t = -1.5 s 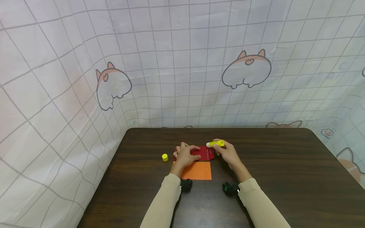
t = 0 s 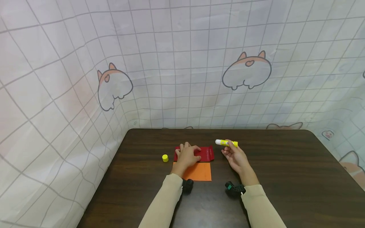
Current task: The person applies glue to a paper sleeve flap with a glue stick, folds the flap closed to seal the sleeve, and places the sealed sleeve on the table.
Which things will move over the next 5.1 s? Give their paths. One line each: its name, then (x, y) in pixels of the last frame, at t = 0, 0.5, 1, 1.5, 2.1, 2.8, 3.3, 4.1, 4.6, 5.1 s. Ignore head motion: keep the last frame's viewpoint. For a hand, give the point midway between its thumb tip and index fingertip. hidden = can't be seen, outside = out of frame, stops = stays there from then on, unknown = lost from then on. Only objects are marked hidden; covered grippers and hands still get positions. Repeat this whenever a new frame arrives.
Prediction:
left hand: (200, 152) (208, 149) (212, 151) (210, 150) (207, 151) (207, 155) (207, 155) (206, 155) (206, 151) (206, 150)

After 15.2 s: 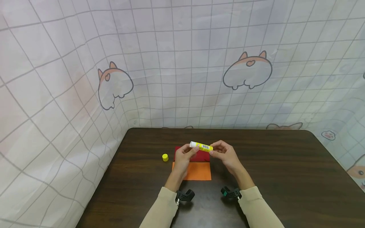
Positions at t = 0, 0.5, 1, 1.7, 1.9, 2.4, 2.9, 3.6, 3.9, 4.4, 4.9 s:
left hand: (197, 145) (196, 146) (195, 146) (196, 146) (196, 146) (196, 146) (197, 146) (177, 145) (168, 146) (166, 153) (167, 155)

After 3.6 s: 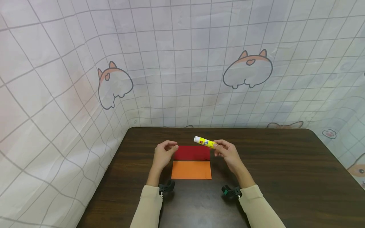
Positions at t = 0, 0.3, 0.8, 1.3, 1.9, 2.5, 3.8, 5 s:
yellow glue stick cap: (165, 157) (165, 157) (165, 156) (165, 155) (165, 155) (169, 147) (187, 144) (189, 145)
left hand: (177, 144) (168, 146) (166, 152) (167, 154) (167, 153) (171, 145) (186, 143) (189, 144)

